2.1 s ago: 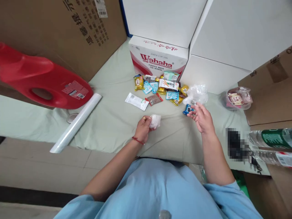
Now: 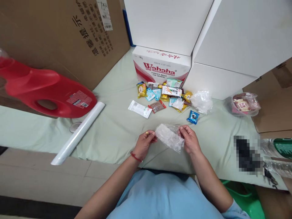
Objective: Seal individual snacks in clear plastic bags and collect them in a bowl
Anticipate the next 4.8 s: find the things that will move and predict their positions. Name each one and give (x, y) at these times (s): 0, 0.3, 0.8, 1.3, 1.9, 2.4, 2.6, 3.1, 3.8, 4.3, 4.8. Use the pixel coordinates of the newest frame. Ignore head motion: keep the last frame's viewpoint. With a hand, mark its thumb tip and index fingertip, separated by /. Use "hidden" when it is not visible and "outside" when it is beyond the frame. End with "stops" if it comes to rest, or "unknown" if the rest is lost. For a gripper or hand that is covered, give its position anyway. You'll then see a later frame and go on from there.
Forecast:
clear plastic wrap sheet: (170, 137) (174, 140) (172, 142) (173, 135) (177, 145) (182, 143) (174, 138) (164, 133) (163, 136) (161, 133) (154, 151)
left hand: (157, 132)/(155, 135) (162, 134)/(158, 137) (163, 135)/(159, 138) (164, 142)/(158, 138) (168, 140)/(164, 134) (171, 135)/(167, 135) (164, 127)/(159, 130) (149, 125)/(146, 127) (148, 119)/(145, 120) (150, 134)/(146, 134) (144, 128)/(139, 131)
right hand: (180, 127)/(179, 130) (180, 128)/(181, 131) (185, 135)/(184, 136) (193, 131)/(190, 132) (192, 133)/(192, 136) (204, 137)/(203, 138) (201, 134)/(198, 131) (180, 135)/(180, 138) (188, 137)/(188, 138) (175, 138)/(176, 137) (191, 136)/(188, 141)

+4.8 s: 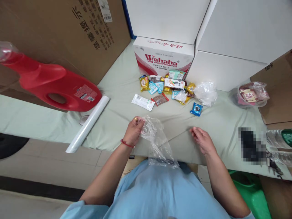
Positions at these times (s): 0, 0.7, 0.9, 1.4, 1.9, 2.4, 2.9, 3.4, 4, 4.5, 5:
clear plastic wrap sheet: (157, 141) (164, 131) (169, 133) (177, 130) (164, 130) (167, 127) (168, 127) (167, 128) (169, 129) (166, 134) (167, 136)
yellow snack packet: (167, 90) (167, 90) (167, 90) (167, 90) (167, 90) (167, 90) (167, 90) (167, 90) (167, 90) (166, 89) (170, 106)
left hand: (148, 119)/(143, 122) (161, 137)/(154, 130) (159, 130)/(158, 125) (166, 123)/(162, 126) (141, 122)/(138, 120) (147, 130)/(156, 118) (155, 133)/(153, 131) (147, 134)/(155, 124) (154, 127)/(156, 123) stops
right hand: (194, 127)/(191, 132) (169, 127)/(170, 129) (175, 126)/(176, 128) (182, 123)/(182, 125) (180, 121)/(179, 123) (182, 120)/(183, 122) (181, 128)/(178, 125) (178, 136)/(171, 134) (149, 160)/(142, 155) (169, 93)/(170, 90) (177, 106)/(180, 110)

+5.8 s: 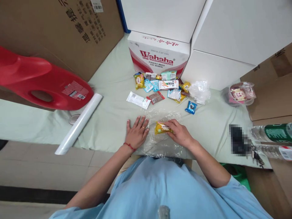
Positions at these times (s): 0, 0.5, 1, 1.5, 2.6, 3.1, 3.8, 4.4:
clear plastic wrap sheet: (162, 136) (157, 134) (159, 132) (155, 129) (161, 127) (153, 127) (163, 131) (156, 124)
yellow snack packet: (163, 128) (161, 131) (161, 131) (161, 131) (161, 131) (155, 127) (163, 130) (155, 124)
left hand: (148, 129)/(150, 120) (140, 132)/(142, 122) (136, 148)/(147, 141) (139, 139)/(143, 133) (148, 125)/(140, 112) (146, 122)/(147, 122) (156, 138)/(162, 129) (136, 141)/(138, 136)
right hand: (168, 132)/(163, 124) (175, 159)/(171, 149) (177, 138)/(176, 140) (175, 123)/(177, 127) (158, 114)/(158, 109) (158, 135)/(150, 130) (173, 131)/(173, 130) (148, 132)/(153, 124)

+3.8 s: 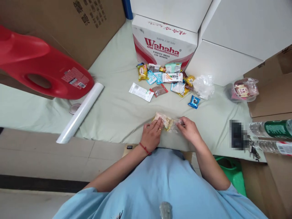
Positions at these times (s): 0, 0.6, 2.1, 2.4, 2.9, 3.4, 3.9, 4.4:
clear plastic wrap sheet: (167, 123) (160, 116) (254, 88) (255, 85) (257, 71) stops
yellow snack packet: (166, 123) (159, 116) (253, 88) (254, 85) (257, 71) stops
clear plastic bowl of snacks: (243, 91) (243, 91) (243, 91) (243, 91) (245, 87) (248, 77) stops
left hand: (158, 130)/(164, 122) (139, 132)/(141, 128) (146, 128)/(148, 123) (146, 128)/(148, 123) (146, 128)/(149, 121) (145, 128)/(147, 123) (144, 127)/(145, 124) (169, 125)/(167, 120)
right hand: (176, 124)/(176, 123) (151, 124)/(156, 117) (254, 90)/(261, 88) (242, 90)/(252, 85) (242, 94)/(244, 96) (245, 79)/(239, 79) (205, 85)/(204, 85) unknown

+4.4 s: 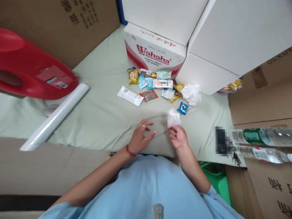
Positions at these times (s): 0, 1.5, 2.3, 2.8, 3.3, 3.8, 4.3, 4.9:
clear plastic wrap sheet: hidden (150, 139) (160, 134) (166, 130) (157, 121) (160, 119) (161, 122) (160, 122)
left hand: (155, 132)/(154, 126) (144, 129)/(142, 127) (148, 123)/(145, 124) (139, 121)/(136, 121) unknown

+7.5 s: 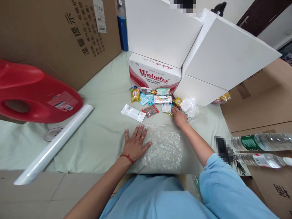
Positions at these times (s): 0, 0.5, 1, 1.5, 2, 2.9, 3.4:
clear plastic wrap sheet: (162, 149) (160, 149) (157, 154) (156, 154) (155, 151) (155, 138) (151, 136)
yellow snack packet: (172, 111) (179, 120) (158, 143) (156, 143) (158, 142) (158, 142) (154, 140)
left hand: (149, 142)/(148, 129) (151, 143)/(148, 129) (148, 140)/(149, 130) (148, 141)/(149, 130) (128, 160)/(143, 152) (129, 143)/(134, 136) (148, 148)/(154, 144)
right hand: (176, 114)/(172, 108) (180, 120)/(179, 117) (161, 148)/(160, 137) (160, 147)/(157, 139) (168, 169)/(165, 160) (167, 130)/(165, 123) (156, 139)/(154, 138)

